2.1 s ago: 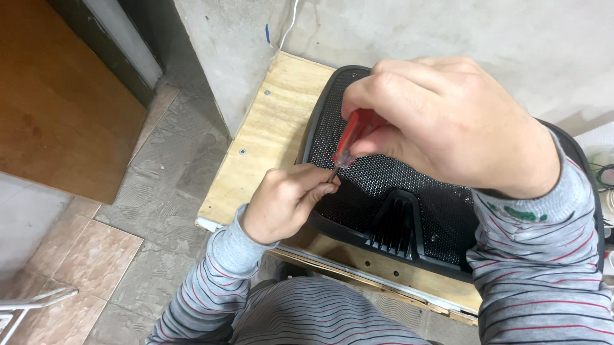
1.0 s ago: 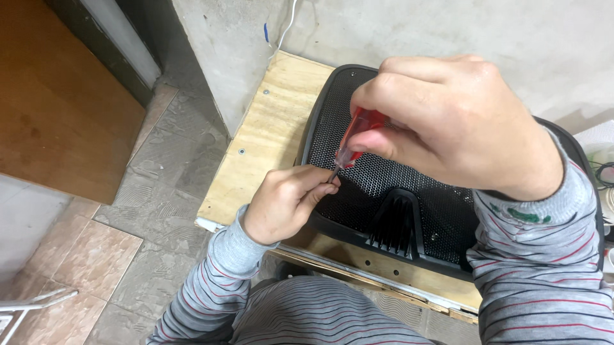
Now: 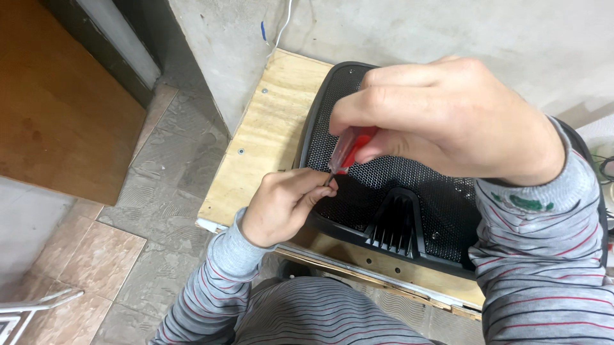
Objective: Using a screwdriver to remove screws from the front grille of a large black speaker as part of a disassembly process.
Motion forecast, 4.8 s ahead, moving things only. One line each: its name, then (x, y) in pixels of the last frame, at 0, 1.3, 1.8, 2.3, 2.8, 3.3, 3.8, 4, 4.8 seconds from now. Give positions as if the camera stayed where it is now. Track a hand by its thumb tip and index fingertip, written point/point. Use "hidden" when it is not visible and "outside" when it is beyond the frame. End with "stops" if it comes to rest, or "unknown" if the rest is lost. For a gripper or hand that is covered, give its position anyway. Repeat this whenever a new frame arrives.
red-handled screwdriver: (342, 153) (339, 152) (340, 155) (341, 158) (360, 162) (440, 175) (558, 219) (612, 243) outside
left hand: (328, 188)/(334, 187) (328, 188)/(334, 190) (326, 188)/(334, 190) (328, 188)/(336, 186) (341, 190)/(347, 186) (394, 215)/(398, 212) (481, 248)/(481, 242) (524, 268)/(522, 262) outside
right hand: (349, 148)/(340, 124) (348, 155)/(339, 124) (325, 137)/(352, 120) (331, 143)/(366, 123) (352, 145)/(383, 123) (434, 175)/(473, 163) (583, 236)/(608, 222) outside outside

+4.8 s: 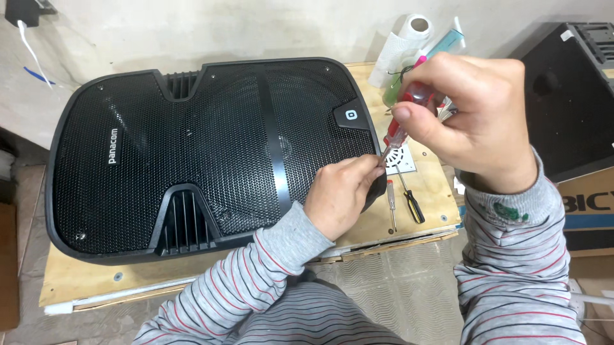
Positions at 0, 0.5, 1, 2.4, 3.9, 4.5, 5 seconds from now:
red-handled screwdriver: (396, 134) (386, 130) (390, 128) (392, 129) (415, 124) (400, 129) (405, 109)
left hand: (378, 170)/(381, 170) (370, 168)/(370, 168) (368, 168)/(369, 166) (364, 170)/(366, 168) (367, 174)/(369, 171) (366, 176)/(369, 171) (361, 167)/(362, 160)
right hand: (394, 98)/(407, 101) (382, 97)/(397, 101) (388, 93)/(403, 99) (446, 63)/(398, 89) (412, 91)/(411, 123) (416, 79)/(398, 117) (425, 51)/(405, 91)

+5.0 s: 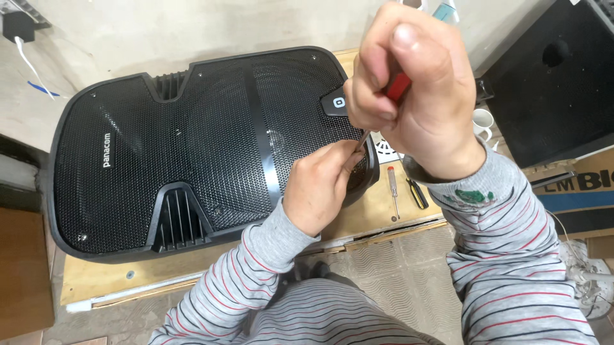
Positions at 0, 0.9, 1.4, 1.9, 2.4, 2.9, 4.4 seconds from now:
red-handled screwdriver: (391, 94) (236, 146) (197, 167) (191, 166) (195, 167) (199, 168) (201, 156)
left hand: (355, 157)/(356, 149) (249, 180)/(252, 178) (219, 194)/(225, 193) (217, 195)/(223, 195) (223, 195)/(224, 191) (230, 195)/(225, 194) (225, 192)/(229, 193)
right hand: (394, 31)/(383, 75) (177, 130)/(201, 113) (130, 165)/(160, 141) (119, 163)/(154, 142) (122, 167)/(150, 149) (132, 155)/(120, 165) (133, 146)/(155, 132)

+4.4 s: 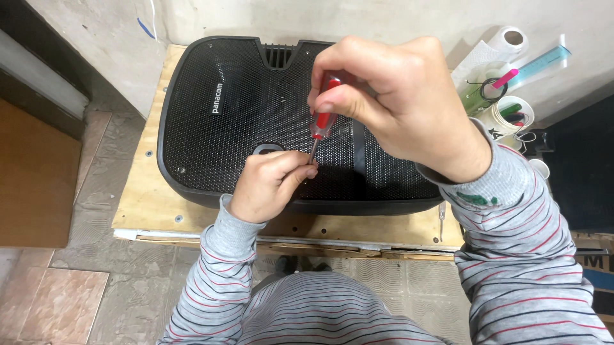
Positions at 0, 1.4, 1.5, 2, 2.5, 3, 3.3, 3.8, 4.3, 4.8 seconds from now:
red-handled screwdriver: (321, 125) (319, 128) (320, 127) (321, 128) (333, 90) outside outside outside outside outside
left hand: (311, 166)/(313, 167) (312, 167)/(309, 168) (312, 168)/(310, 168) (312, 167)/(311, 167) (317, 140)/(309, 141) (322, 37)/(312, 39) (320, 31)/(312, 31) (315, 41)/(307, 44) (315, 42)/(308, 41) (315, 48)/(309, 46)
right hand: (312, 95)/(319, 89) (307, 107)/(318, 95) (311, 111)/(318, 96) (317, 113)/(321, 94) (349, 55)/(338, 34) unknown

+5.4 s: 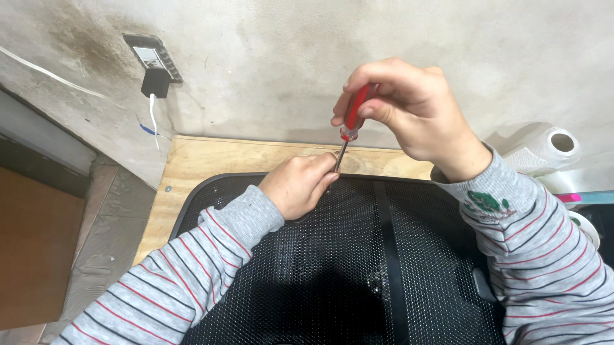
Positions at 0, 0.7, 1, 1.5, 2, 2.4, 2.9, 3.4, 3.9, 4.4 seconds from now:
red-handled screwdriver: (349, 129) (350, 127) (350, 126) (348, 129) (347, 126) (362, 121) (547, 296) outside outside outside
left hand: (335, 176)/(327, 173) (335, 176)/(327, 173) (336, 175)/(327, 172) (336, 176)/(328, 173) (333, 175)/(329, 170) (340, 172)/(337, 166) (408, 298)/(406, 264) outside outside outside
right hand: (360, 107)/(349, 95) (347, 106)/(349, 84) (357, 102)/(348, 72) (350, 111)/(351, 65) (347, 114)/(355, 57) (368, 108)/(384, 32) unknown

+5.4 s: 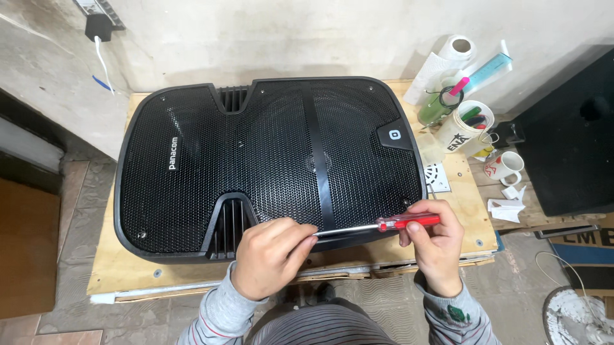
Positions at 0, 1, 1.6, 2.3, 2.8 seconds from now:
red-handled screwdriver: (380, 225) (381, 228) (382, 231) (483, 233) (446, 208)
left hand: (314, 234)/(314, 230) (312, 237)/(313, 234) (315, 242)/(311, 239) (358, 256)/(353, 247) unknown
right hand: (410, 220)/(413, 212) (408, 223)/(412, 213) (418, 236)/(415, 216) (572, 223)/(534, 212) (435, 206)/(427, 189)

